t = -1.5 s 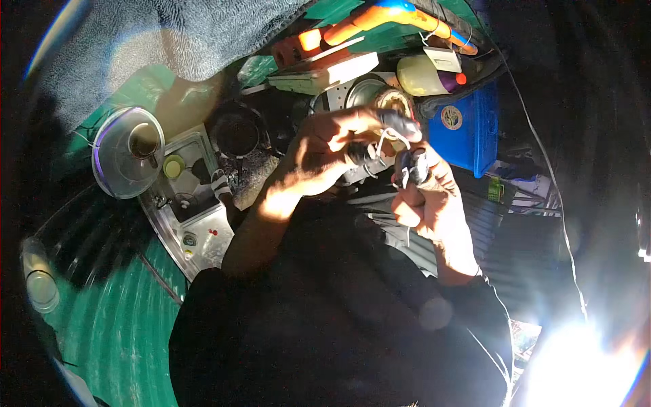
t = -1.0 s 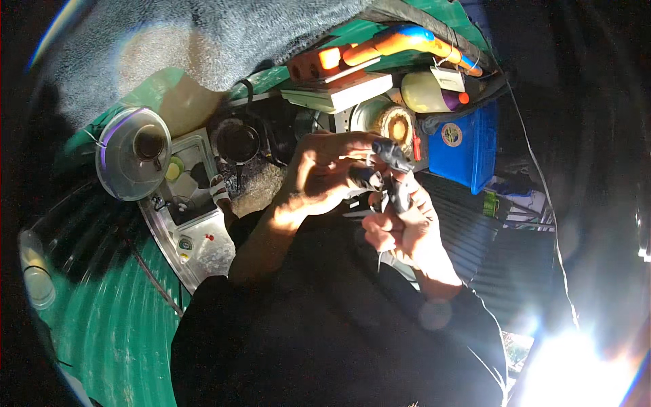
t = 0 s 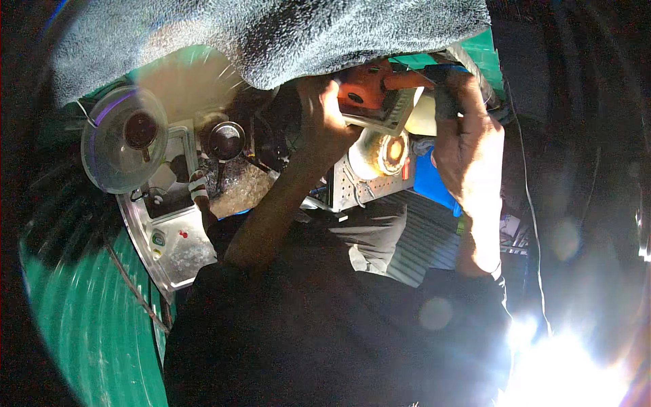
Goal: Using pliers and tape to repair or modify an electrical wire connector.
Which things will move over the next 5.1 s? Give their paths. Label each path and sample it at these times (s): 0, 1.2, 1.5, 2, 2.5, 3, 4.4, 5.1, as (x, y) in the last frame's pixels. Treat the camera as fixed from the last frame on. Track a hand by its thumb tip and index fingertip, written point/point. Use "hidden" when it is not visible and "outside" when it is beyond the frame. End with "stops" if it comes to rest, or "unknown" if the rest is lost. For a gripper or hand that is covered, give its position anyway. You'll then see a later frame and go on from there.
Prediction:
orange outlet box with white cover: (374, 97) (365, 101) (373, 99) (379, 97) (369, 100) (384, 95) (380, 98) (377, 114)
short piece of wire: (417, 73) (453, 101) (442, 94) (420, 81) (391, 66) hidden (420, 67) (493, 114)
left hand: (372, 119)/(334, 78) (373, 109)/(315, 83) (390, 130)/(353, 75) (381, 131)/(357, 66) (370, 93)/(364, 62) (385, 74)/(377, 52) (381, 118)/(402, 97) (385, 139)/(357, 80)
right hand: (447, 104)/(445, 81) (418, 119)/(415, 88) (442, 111)/(435, 86) (485, 98)/(448, 47) (450, 62)/(444, 34) (433, 51)/(434, 44) (457, 81)/(452, 76) (468, 99)/(468, 89)

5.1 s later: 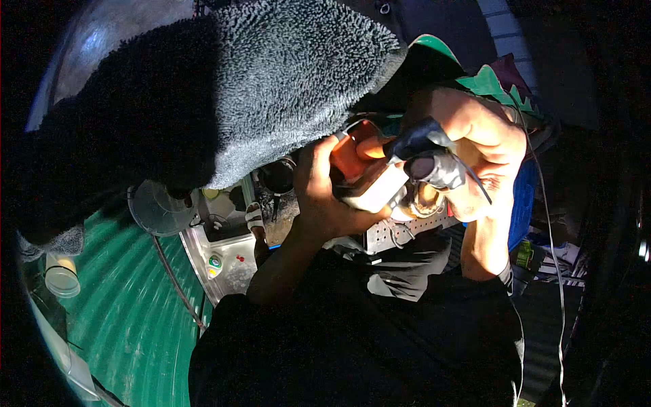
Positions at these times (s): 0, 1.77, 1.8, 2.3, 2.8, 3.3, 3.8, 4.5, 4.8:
orange outlet box with white cover: (366, 171) (364, 166) (368, 163) (380, 163) (369, 171) (355, 164) (357, 179) (354, 153) (361, 165)
short piece of wire: (470, 175) (426, 113) (423, 109) (419, 108) (438, 85) hidden hidden hidden hidden
left hand: (386, 193)/(342, 136) (365, 183)/(345, 110) (374, 169)/(354, 105) (378, 141)/(358, 113) (387, 122)/(363, 101) (355, 100)/(351, 80) (363, 119)/(356, 101) (363, 162)/(355, 106) (376, 132)/(361, 95)
right hand: (426, 162)/(432, 143) (471, 100)/(472, 91) (466, 95)/(468, 85) (459, 98)/(452, 93) (471, 88)/(470, 78) (418, 130)/(410, 138) (373, 91)/(355, 95) (414, 95)/(380, 105) (410, 92)/(377, 91)

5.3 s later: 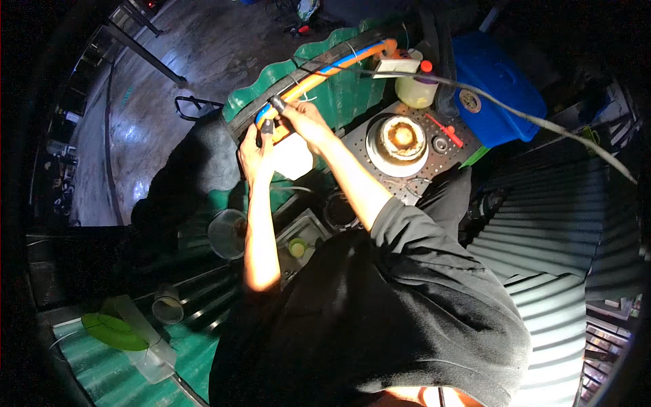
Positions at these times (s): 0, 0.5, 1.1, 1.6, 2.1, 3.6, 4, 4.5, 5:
grey fleece towel: (193, 163) (193, 163) (193, 163) (193, 163) (193, 163) (169, 166) (199, 174) (190, 204) (190, 183)
orange outlet box with white cover: (291, 153) (291, 149) (282, 172) stops
left hand: (268, 125)/(264, 122) (263, 118)/(271, 115) (270, 150)/(259, 140) (243, 121)/(226, 95) (343, 248)/(344, 235) (142, 206)/(134, 201) (154, 233)/(156, 228) (159, 162)/(162, 150) (161, 103)/(159, 88)
right hand: (277, 105)/(273, 113) (283, 101)/(279, 104) (368, 135)/(359, 126) (433, 183)/(427, 179) (438, 188)/(435, 180) (245, 112)/(259, 95) (243, 115)/(272, 95) (212, 134)/(222, 124) (217, 117)/(222, 106)

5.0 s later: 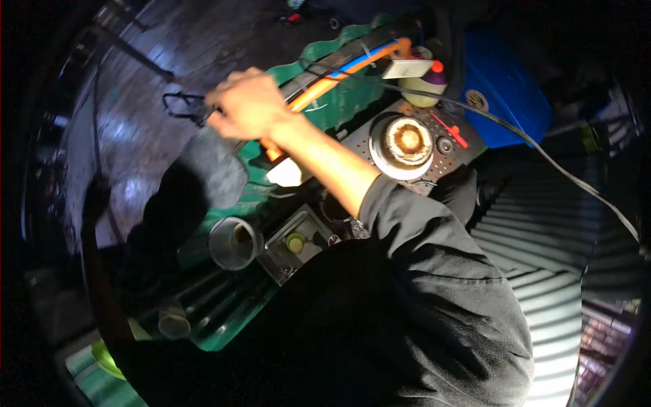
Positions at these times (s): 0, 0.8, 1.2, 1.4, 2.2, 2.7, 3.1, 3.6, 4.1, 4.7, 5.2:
grey fleece towel: (188, 193) (194, 164) stops
long black electrical cable: hidden hidden hidden hidden (283, 51) (371, 28) (416, 11) (316, 244) (342, 274) (272, 270) (261, 248)
right hand: (214, 120)/(219, 108) (499, 95)/(493, 89) (305, 28)/(291, 19) outside outside outside (482, 4)/outside (425, 243)/(415, 241) (374, 196)/(357, 168) (295, 286)/(284, 272) (314, 268)/(296, 259)

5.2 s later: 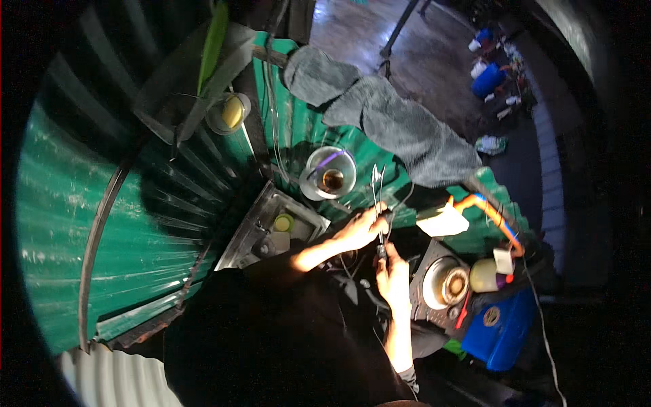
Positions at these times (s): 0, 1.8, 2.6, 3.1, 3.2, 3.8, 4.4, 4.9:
grey fleece towel: (392, 122) (414, 86) (412, 149) (395, 148) stops
long black electrical cable: (378, 209) (373, 188) (367, 243) (370, 225) (372, 230) (358, 225) (380, 256) (399, 281)
left hand: (383, 217)/(384, 211) outside (387, 218)/(391, 214) (319, 138)/(321, 132) (306, 130)/(309, 124) (337, 143)/(341, 136) (389, 236)/(390, 234) (397, 264)/(395, 255)
right hand: (383, 260)/(382, 242) (425, 155)/(447, 142) (434, 241)/(440, 234) (415, 258)/(430, 239) (416, 271)/(424, 248) (410, 276)/(408, 269) (394, 295)/(393, 284) (446, 296)/(439, 281)

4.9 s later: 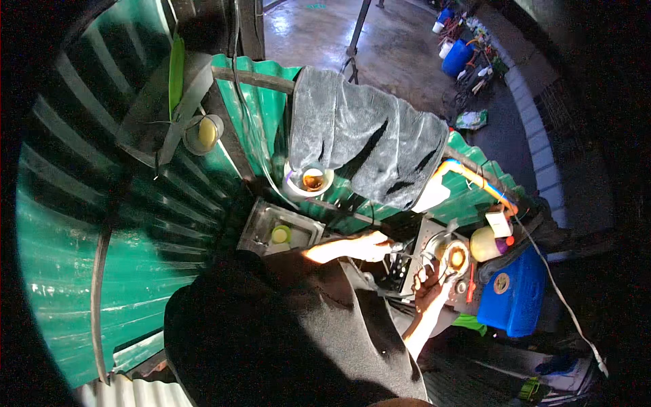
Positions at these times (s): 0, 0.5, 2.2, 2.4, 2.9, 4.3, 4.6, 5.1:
long black electrical cable: (392, 267) (339, 223) (333, 175) (299, 158) (293, 168) (282, 159) (313, 153) (286, 149)
left hand: (386, 249)/(382, 241) (234, 80)/(233, 78) (259, 91)/(248, 93) (261, 89)/(249, 90) (243, 91)/(230, 87) (328, 280)/(329, 270) (297, 186)/(300, 180) (253, 113)/(253, 105)
right hand: (443, 272)/(433, 259) (450, 259)/(441, 262) (242, 24)/(240, 26) (237, 13)/(241, 16) (229, 49)/(232, 46) (300, 225)/(311, 205) (368, 222)/(363, 202) (366, 210)/(368, 204)

